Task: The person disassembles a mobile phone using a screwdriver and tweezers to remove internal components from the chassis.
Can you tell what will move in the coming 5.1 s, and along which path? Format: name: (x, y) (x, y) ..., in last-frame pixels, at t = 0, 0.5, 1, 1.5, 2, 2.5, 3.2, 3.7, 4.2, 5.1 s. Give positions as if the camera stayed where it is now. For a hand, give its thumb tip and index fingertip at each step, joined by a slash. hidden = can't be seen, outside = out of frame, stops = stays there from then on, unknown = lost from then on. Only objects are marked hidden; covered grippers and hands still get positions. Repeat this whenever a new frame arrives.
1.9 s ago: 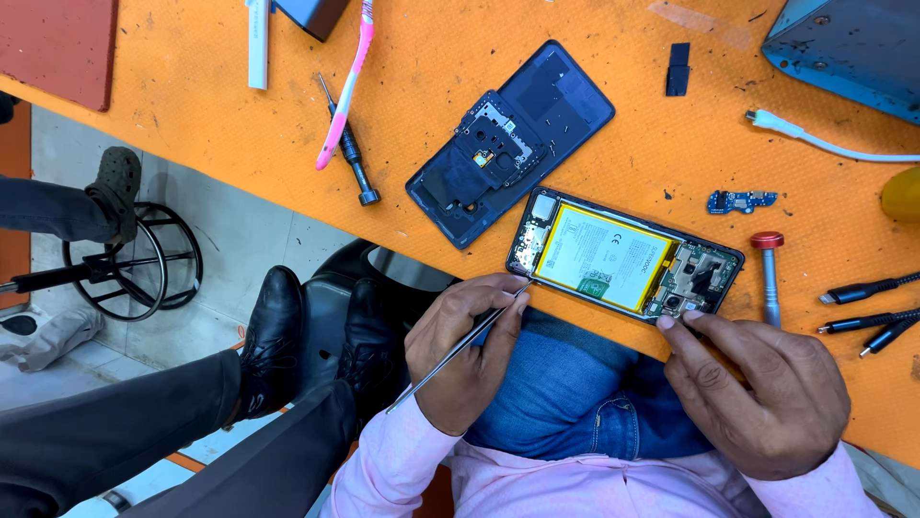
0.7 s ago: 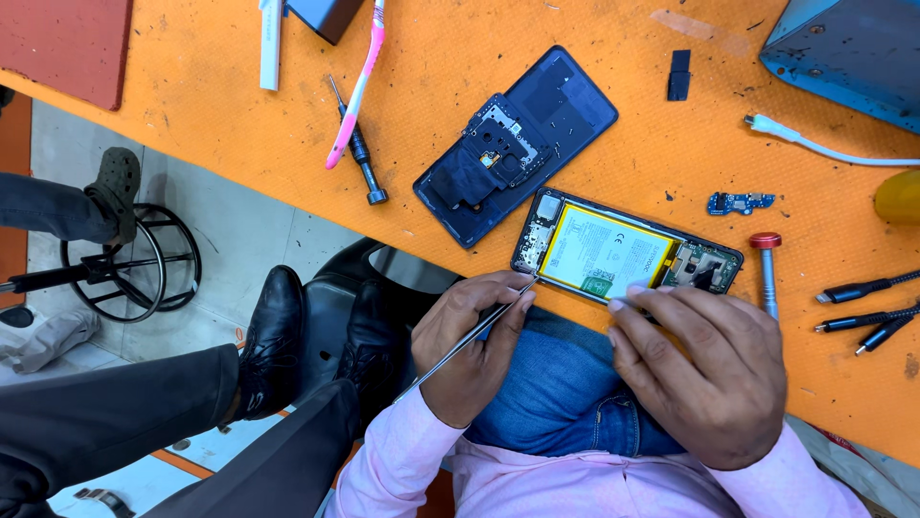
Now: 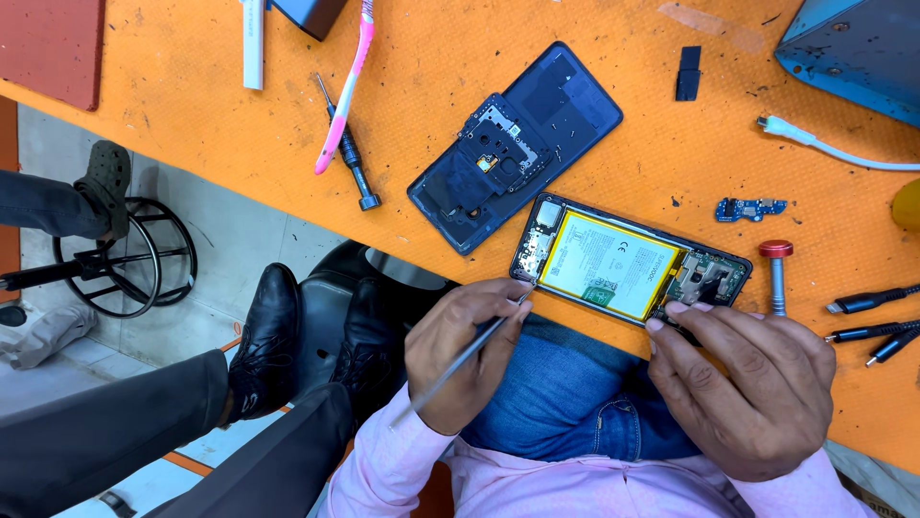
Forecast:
metal tweezers: (459, 361) (455, 352) (467, 364) (467, 362) (464, 361) (369, 269) (458, 80) stops
opened phone chassis with battery: (630, 266) (630, 264) (629, 271) (627, 272) (628, 272) (624, 273) (604, 296) (604, 296) (552, 424) (499, 468)
black motherboard cover plate: (490, 154) (490, 154) (490, 154) (490, 154) (490, 154) (490, 154) (497, 194) (512, 292) (483, 337) (488, 433)
left hand: (527, 306)/(504, 301) (523, 303)/(501, 297) (527, 307)/(505, 306) (526, 304)/(503, 304) (522, 301)/(500, 301) (442, 264)/(420, 235) (479, 195)/(459, 153) (521, 323)/(505, 292) (483, 359)/(475, 321) (489, 460)/(487, 410)
right hand: (659, 340)/(659, 324) (655, 341)/(658, 321) (656, 343)/(659, 323) (656, 348)/(658, 327) (655, 350)/(658, 330) (672, 350)/(680, 332) (668, 369)/(675, 358) (642, 448)/(669, 390) (593, 482)/(616, 409) (528, 512)/(540, 438)

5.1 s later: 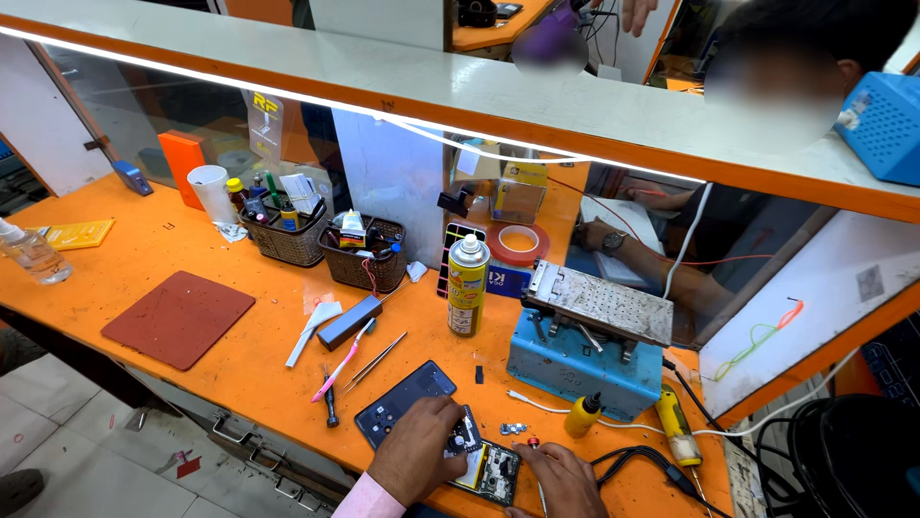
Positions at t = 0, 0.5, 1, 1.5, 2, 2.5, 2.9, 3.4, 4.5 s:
opened phone chassis with battery: (471, 468) (494, 353) (521, 293) (526, 285) (539, 280) (550, 276) (555, 277) (555, 278) (545, 278)
black motherboard cover plate: (460, 435) (499, 354) (522, 293) (535, 290) (552, 285) (599, 290) (612, 293) (620, 296) (607, 296)
silver screwdriver with red cap: (539, 482) (539, 482) (539, 482) (539, 482) (539, 482) (539, 482) (539, 482) (539, 482) (709, 303)
left hand: (462, 460)/(460, 412) (485, 382)/(499, 328) (502, 330)/(528, 274) (507, 336)/(539, 275) (518, 336)/(553, 275) (563, 340)/(607, 291) (575, 340)/(614, 295) (579, 337)/(615, 295) (582, 345)/(625, 271)
right hand: (509, 514)/(518, 441) (536, 402)/(549, 337) (576, 352)/(604, 282) (579, 348)/(599, 290) (588, 344)/(617, 281) (621, 338)/(642, 307) (620, 337)/(642, 305) (615, 346)/(640, 313) (623, 334)/(644, 306)

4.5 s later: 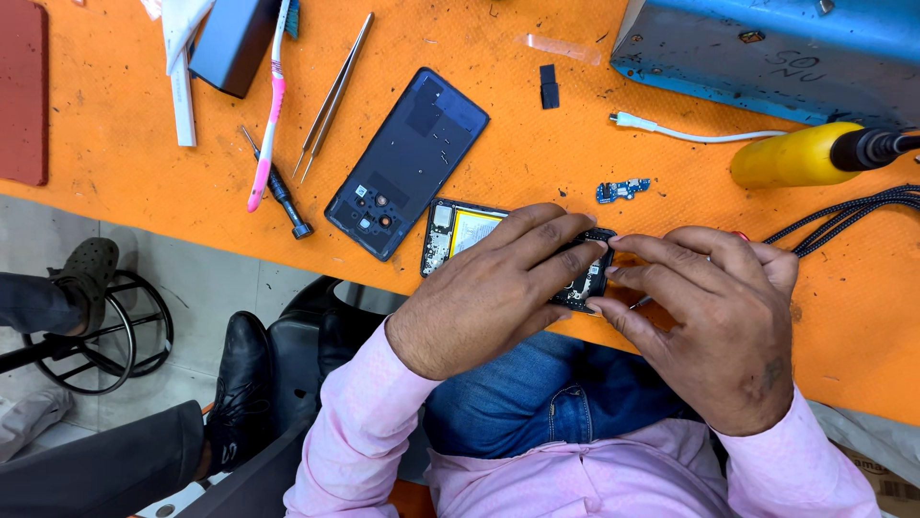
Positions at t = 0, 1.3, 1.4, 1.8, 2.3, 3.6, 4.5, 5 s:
opened phone chassis with battery: (517, 258) (511, 254) (511, 252) (510, 255) (512, 252) (506, 256) (503, 258) (505, 272)
black motherboard cover plate: (581, 270) (568, 264) (571, 262) (573, 270) (574, 265) (566, 269) (561, 265) (551, 269)
silver screwdriver with red cap: (687, 273) (631, 298) stops
left hand: (563, 322)/(597, 246) (555, 306)/(553, 228) (559, 305)/(555, 230) (556, 309)/(555, 239) (557, 302)/(552, 229) (552, 304)/(549, 237) (524, 307)/(529, 259) (261, 158)/(249, 128)
right hand: (603, 308)/(620, 279) (589, 308)/(605, 250) (588, 311)/(599, 239) (587, 317)/(590, 237) (592, 305)/(613, 257) (576, 326)/(601, 243) (579, 311)/(592, 242) (573, 339)/(587, 252)

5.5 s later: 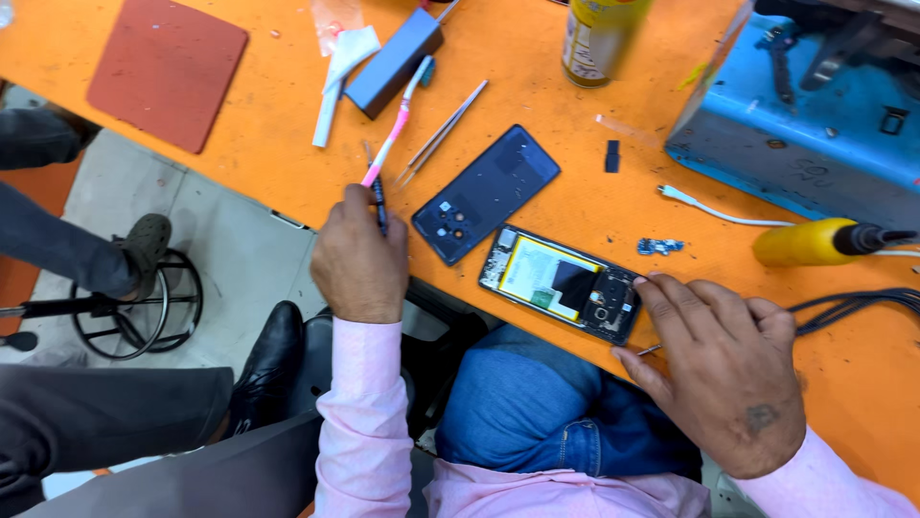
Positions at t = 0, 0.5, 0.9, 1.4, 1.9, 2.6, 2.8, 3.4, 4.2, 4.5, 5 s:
opened phone chassis with battery: (561, 285) (567, 284) (567, 284) (567, 284) (567, 284) (567, 284) (567, 284) (558, 274) (553, 269) stops
dark blue phone back cover: (486, 194) (486, 194) (486, 194) (492, 190) (502, 178) (612, 210) (616, 209) (614, 202) stops
black precision screwdriver: (378, 194) (333, 212) (346, 198) (415, 146) (461, 131) (647, 151) (650, 154) (403, 217) (539, 222) (555, 215) (552, 218)
small blue circuit board: (660, 246) (660, 246) (660, 246) (670, 239) (683, 232) (703, 224) (711, 231) stops
left hand: (393, 211)/(372, 201) (325, 205)/(310, 198) (353, 180)/(336, 161) (488, 199)/(444, 141) (516, 216)/(483, 146) (605, 253)/(650, 176) (606, 249)/(666, 162) (427, 213)/(384, 163) (574, 233)/(510, 173) (585, 224)/(533, 167) (587, 227)/(529, 174)
right hand: (623, 353)/(650, 278) (644, 299)/(659, 263) (645, 300)/(645, 261) (678, 272)/(661, 240) (689, 262)/(681, 238) (690, 251)/(695, 228) (663, 279)/(679, 246) (621, 338)/(627, 285) (595, 326)/(620, 282) stops

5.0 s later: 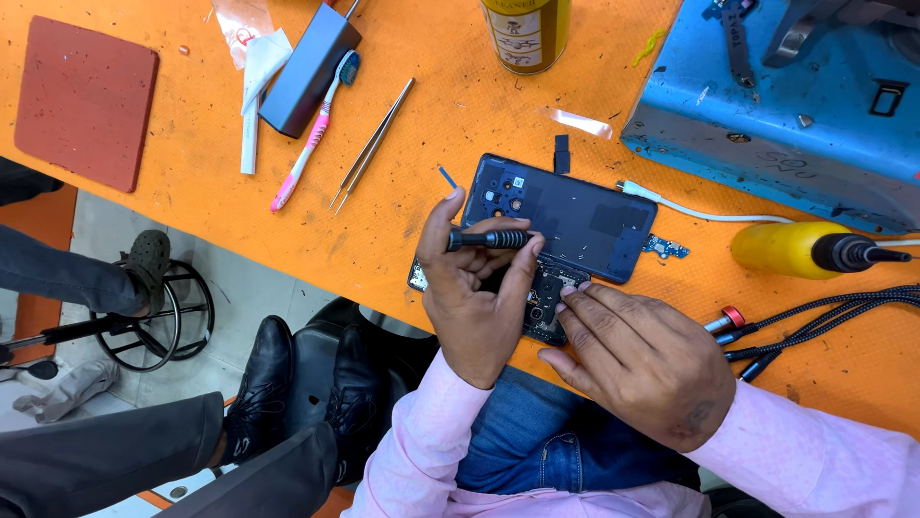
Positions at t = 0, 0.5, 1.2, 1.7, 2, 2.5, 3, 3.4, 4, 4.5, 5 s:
black precision screwdriver: (494, 239) (477, 271) (496, 289) (510, 301) (512, 302) (511, 271) (523, 272) hidden hidden hidden hidden
left hand: (534, 246)/(458, 197) (526, 275)/(432, 221) (550, 297)/(461, 232) (559, 310)/(477, 253) (553, 310)/(473, 256) (538, 277)/(487, 245) (558, 290)/(554, 247) (561, 259)/(529, 219) (560, 268)/(539, 224) (551, 290)/(549, 242) (548, 273)/(542, 236)
right hand: (550, 352)/(569, 311) (570, 332)/(581, 304) (576, 314)/(580, 293) (578, 315)/(584, 295) (572, 315)/(584, 286) (574, 333)/(578, 309) (570, 335)/(571, 310) (573, 339)/(571, 309) (570, 337)/(571, 313) stops

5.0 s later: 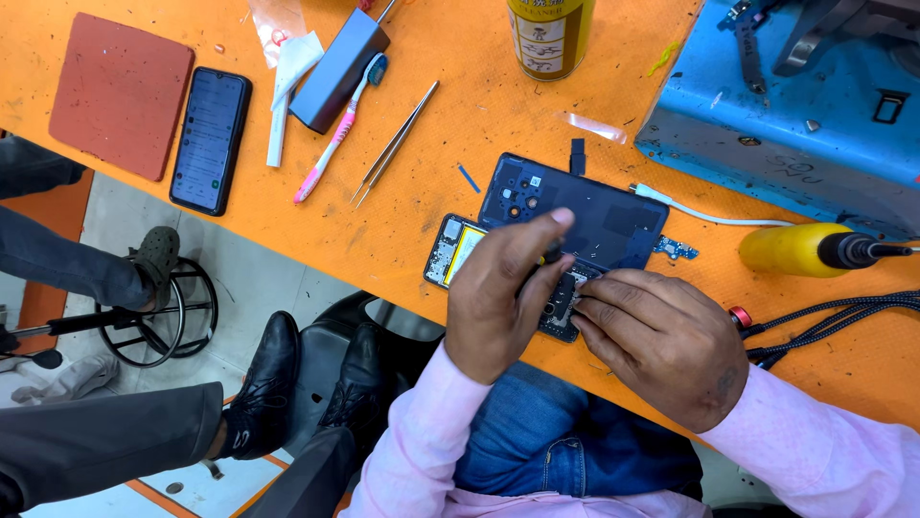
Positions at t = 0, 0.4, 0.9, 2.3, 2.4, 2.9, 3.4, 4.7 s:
opened phone chassis with battery: (510, 278) (512, 277) (512, 280) (507, 377) (504, 402) (486, 457) (471, 471) (496, 281)
black precision screwdriver: hidden hidden hidden (526, 333) (524, 357) (481, 413) (466, 432) (485, 302)
left hand: (567, 263)/(564, 223) (555, 277)/(572, 236) (557, 275)/(566, 236) (551, 352)/(502, 295) (547, 379)/(497, 324) (507, 429)/(453, 386) (490, 444)/(436, 401) (521, 311)/(448, 259)
right hand: (583, 328)/(586, 308) (584, 328)/(586, 307) (581, 328)/(589, 313) (567, 418)/(573, 406) (565, 444)/(572, 432) (543, 474)/(549, 467) (527, 480)/(532, 474) (570, 317)/(569, 303)

